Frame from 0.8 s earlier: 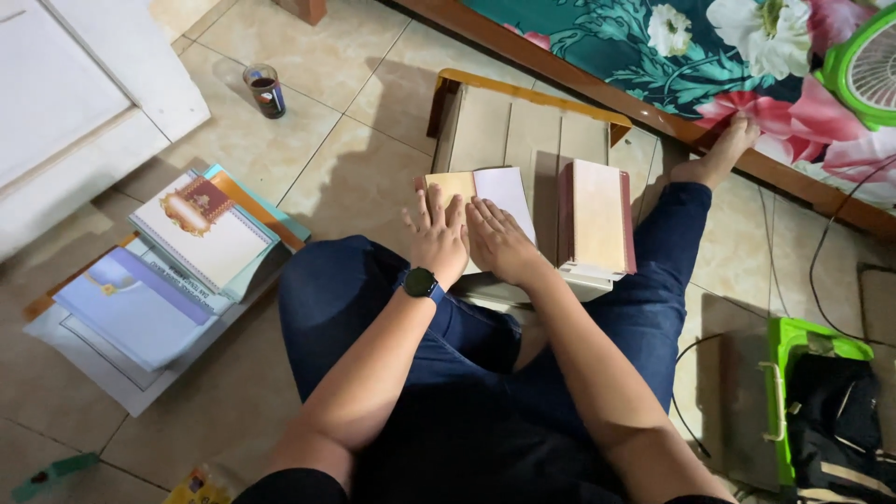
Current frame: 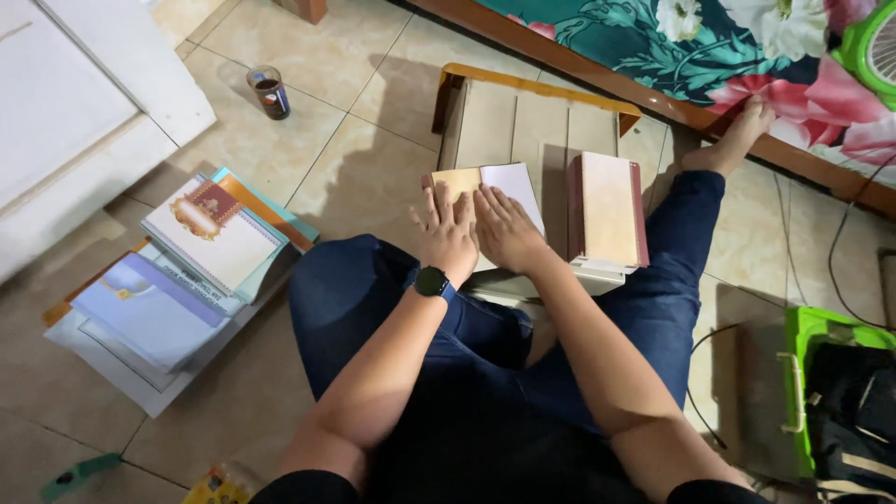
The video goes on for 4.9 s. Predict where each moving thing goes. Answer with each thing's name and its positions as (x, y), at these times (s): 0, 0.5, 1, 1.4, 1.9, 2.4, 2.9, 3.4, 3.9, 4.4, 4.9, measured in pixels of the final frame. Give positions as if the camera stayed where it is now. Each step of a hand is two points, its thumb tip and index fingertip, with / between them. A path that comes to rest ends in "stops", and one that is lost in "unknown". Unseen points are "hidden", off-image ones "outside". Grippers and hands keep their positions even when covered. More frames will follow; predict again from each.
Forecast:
cream paper cover with maroon edge: (459, 210) (460, 212) (460, 243) (450, 236) (545, 202) (622, 210) (615, 211) stops
cream paper cover with maroon edge: (510, 195) (510, 195) (517, 205) (517, 213) (543, 217) (543, 217) (543, 217) (498, 217) (485, 216) (475, 209) (458, 213)
left hand: (471, 224)/(466, 193) (472, 226)/(466, 195) (466, 232)/(476, 210) (449, 222)/(412, 202) (517, 214)/(516, 205) (610, 229)/(585, 199) (576, 216)/(555, 188) (496, 273)/(499, 235) (498, 268)/(488, 231) (462, 220)/(464, 189) (468, 226)/(465, 196)
right hand: (479, 226)/(474, 188) (485, 227)/(487, 191) (512, 247)/(509, 218) (517, 245)/(511, 218) (556, 233)/(579, 204) (638, 238)/(656, 213) (653, 225)/(685, 198) (517, 239)/(546, 216) (519, 237)/(541, 209) (494, 254)/(487, 232) (484, 239)/(478, 202)

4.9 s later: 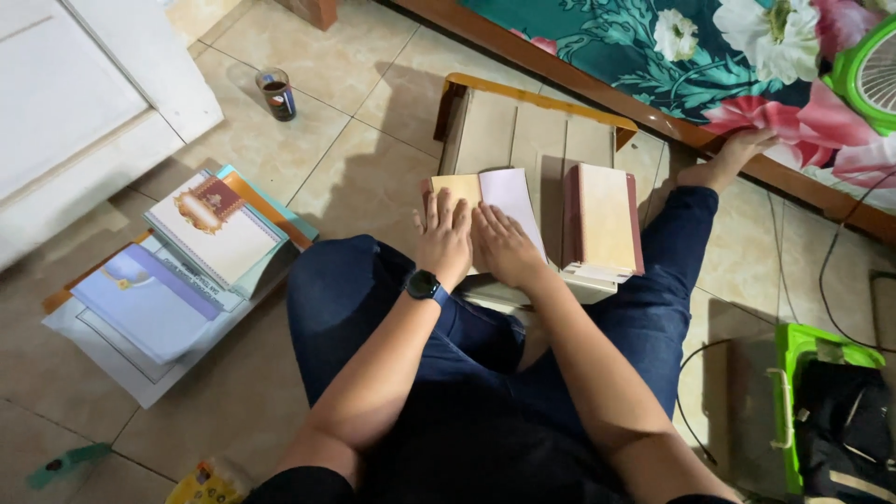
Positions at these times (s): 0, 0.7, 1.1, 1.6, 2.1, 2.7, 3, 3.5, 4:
cream paper cover with maroon edge: (456, 216) (452, 218) (467, 218) (467, 250) (439, 258) (618, 224) (621, 226) (609, 223) (617, 222)
stack of pale lilac sheets: (507, 210) (507, 210) (507, 210) (515, 224) (505, 230) (491, 228) stops
left hand: (467, 231)/(465, 202) (465, 228)/(463, 200) (471, 232)/(469, 202) (473, 261)/(474, 221) (427, 233)/(412, 221) (571, 220)/(568, 205) (603, 237)/(583, 203) (601, 241)/(579, 207) (498, 279)/(492, 232)
right hand: (482, 244)/(477, 208) (471, 209)/(472, 174) (493, 288)/(494, 243) (518, 285)/(538, 237) (516, 287)/(532, 239) (624, 250)/(656, 223) (636, 244)/(647, 227) (627, 239)/(645, 224) (530, 264)/(534, 233)

